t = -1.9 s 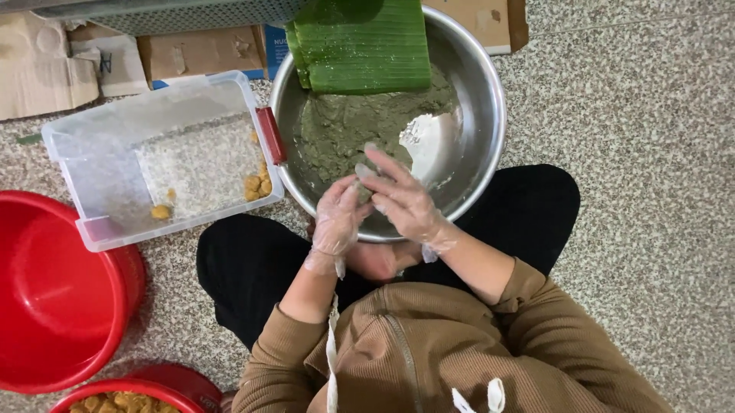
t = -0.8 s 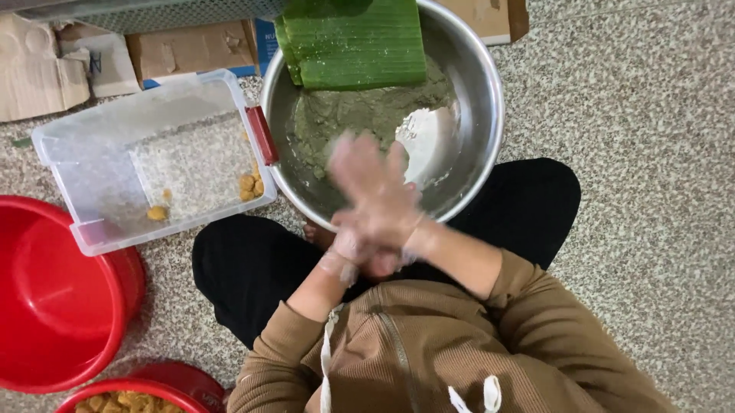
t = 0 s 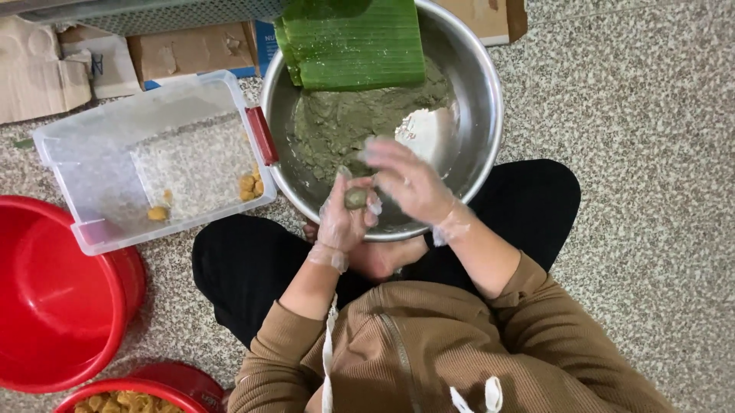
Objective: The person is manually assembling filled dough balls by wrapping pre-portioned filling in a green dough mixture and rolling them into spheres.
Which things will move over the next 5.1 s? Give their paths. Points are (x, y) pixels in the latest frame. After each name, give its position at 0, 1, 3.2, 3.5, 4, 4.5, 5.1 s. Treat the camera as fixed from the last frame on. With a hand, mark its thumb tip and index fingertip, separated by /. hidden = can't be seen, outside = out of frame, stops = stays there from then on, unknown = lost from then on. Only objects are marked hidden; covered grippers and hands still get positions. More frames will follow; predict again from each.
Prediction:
green dough ball: hidden hidden hidden hidden (376, 174) (373, 188) (370, 212)
left hand: (334, 174)/(368, 180) (351, 194)/(360, 191) unknown
right hand: (377, 180)/(363, 155) (358, 214)/(356, 204) (367, 160)/(369, 165) (365, 188)/(370, 159) (367, 188)/(372, 165) (355, 225)/(360, 215) (354, 231)/(353, 191)

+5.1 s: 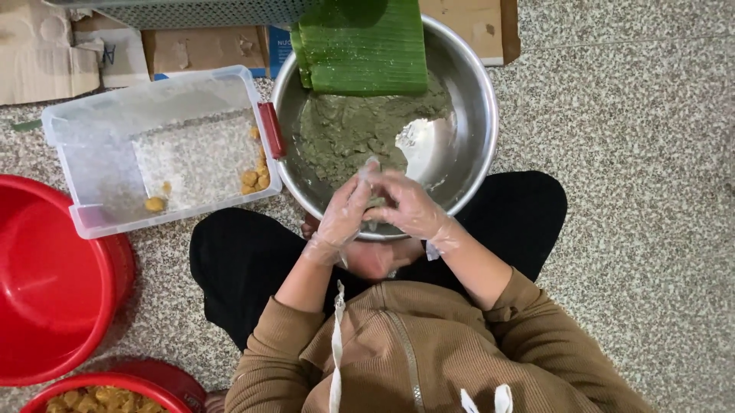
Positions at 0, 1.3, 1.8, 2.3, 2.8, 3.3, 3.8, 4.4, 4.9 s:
green dough ball: (377, 201) hidden hidden (373, 185) (365, 181) hidden hidden hidden (374, 198)
left hand: (370, 179)/(380, 176) (323, 187)/(349, 158) (308, 247)/(306, 183) (369, 179)/(374, 179) (343, 168)/(363, 183) (385, 182)/(384, 184) (386, 186)/(382, 182) (393, 189)/(387, 182) (375, 179)/(374, 180)
right hand: (360, 218)/(361, 180) (324, 201)/(340, 125) (309, 214)/(320, 135) (367, 198)/(366, 167) (360, 193)/(361, 164) (246, 157)/(242, 157) (276, 157)/(280, 155) (270, 167)/(260, 157) (379, 204)/(380, 187)

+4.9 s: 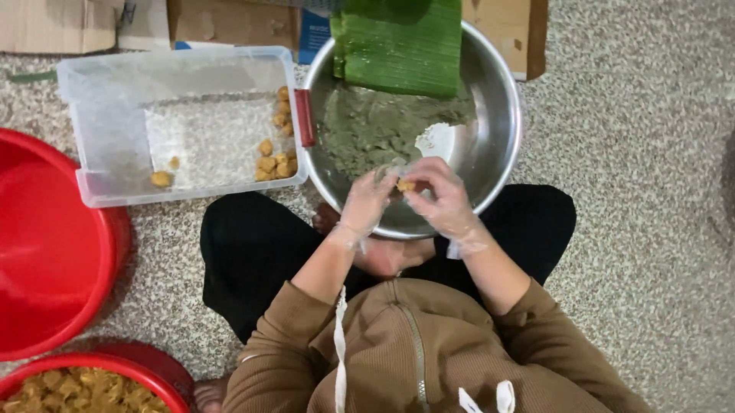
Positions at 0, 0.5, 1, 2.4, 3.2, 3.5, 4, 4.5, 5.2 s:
green dough ball: (396, 188) (403, 177) (403, 180) (394, 188) (403, 185) (407, 183) (396, 198) (381, 193) (387, 196)
left hand: (401, 169)/(397, 170) (406, 180)/(406, 160) (394, 184)/(392, 152) (379, 165)/(399, 177) (396, 186)/(399, 164) (401, 195)/(405, 171) (409, 199)/(409, 187) (366, 163)/(381, 185) (381, 187)/(376, 162)
right hand: (403, 194)/(406, 177) (395, 188)/(408, 161) (400, 190)/(400, 162) (393, 198)/(395, 174) (410, 187)/(410, 173) (399, 197)/(402, 168) (406, 190)/(405, 184) (383, 203)/(379, 175) (379, 215)/(390, 176)

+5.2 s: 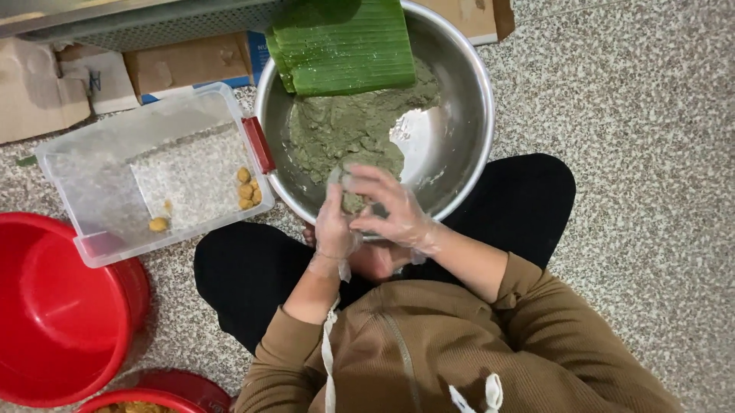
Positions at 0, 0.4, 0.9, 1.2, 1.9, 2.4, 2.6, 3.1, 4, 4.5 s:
green dough ball: (354, 203) (348, 204) (353, 200) (357, 198) hidden hidden hidden (340, 187) (346, 198) (350, 205)
left hand: (348, 194)/(343, 170) (326, 174)/(353, 182) (360, 182)/(371, 196) (340, 175)/(369, 173) (368, 214)/(363, 189) (306, 200)/(334, 178) (310, 185)/(328, 153) (314, 171)/(344, 160) (367, 194)/(366, 195) (350, 188)/(359, 184)
right hand: (345, 225)/(347, 185) (354, 214)/(349, 179) (354, 210)/(348, 183) (348, 208)/(345, 176) (326, 226)/(320, 152) (307, 200)/(308, 147) (307, 271)/(294, 208) (381, 198)/(386, 197) (356, 205)/(358, 194) (371, 190)/(365, 148)

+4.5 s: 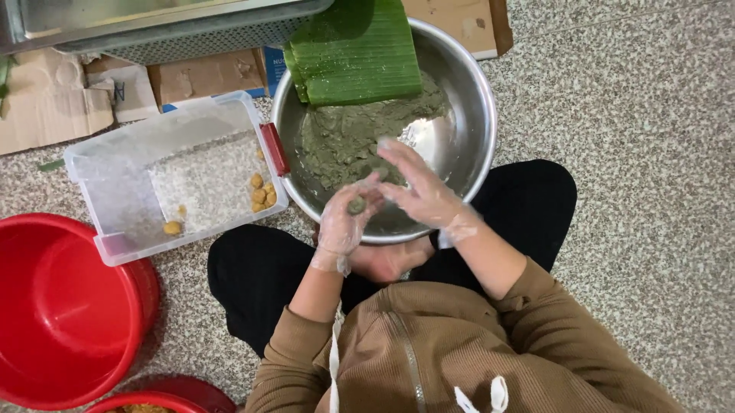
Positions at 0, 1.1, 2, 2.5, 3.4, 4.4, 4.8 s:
left hand: (357, 189)/(364, 185) (364, 206)/(361, 188) outside/(123, 17) unknown
right hand: (377, 190)/(371, 150) (349, 223)/(350, 152) (381, 163)/(378, 154) (379, 167)/(381, 162) (387, 177)/(396, 157) (375, 189)/(377, 192) (319, 273)/(315, 187)

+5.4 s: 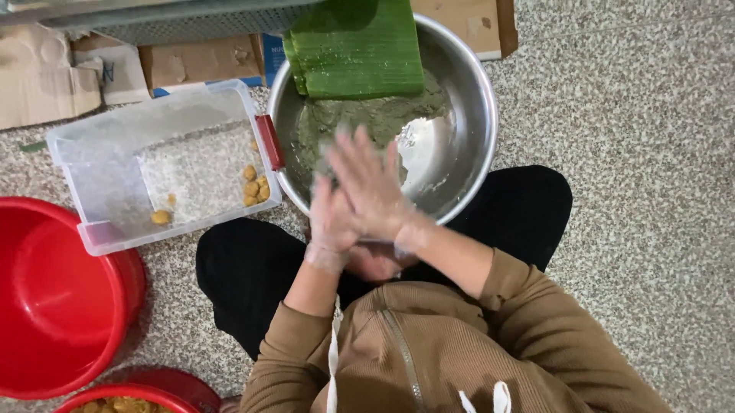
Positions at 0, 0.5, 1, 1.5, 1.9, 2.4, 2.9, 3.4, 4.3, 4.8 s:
green dough ball: hidden hidden (356, 190) hidden hidden hidden (373, 192) (376, 184) (363, 192) (366, 187)
yellow filling ball: hidden hidden hidden hidden hidden (232, 173) (371, 185) (373, 188) (365, 195) hidden
left hand: (317, 212)/(356, 154) (365, 191)/(373, 179) (328, 172)/(364, 169) (384, 199)/(366, 167) (358, 184)/(345, 164) (354, 177)/(359, 173) (360, 175)/(368, 165) (366, 194)/(365, 168) (360, 190)/(361, 168) (363, 198)/(364, 172)
right hand: (321, 214)/(322, 146) (380, 160)/(360, 143) (360, 192)/(361, 165) (275, 155)/(263, 134) (270, 181)/(272, 176) (250, 182)/(237, 172) (369, 194)/(375, 179) (369, 200)/(365, 177) (359, 210)/(366, 174) (371, 201)/(370, 182)

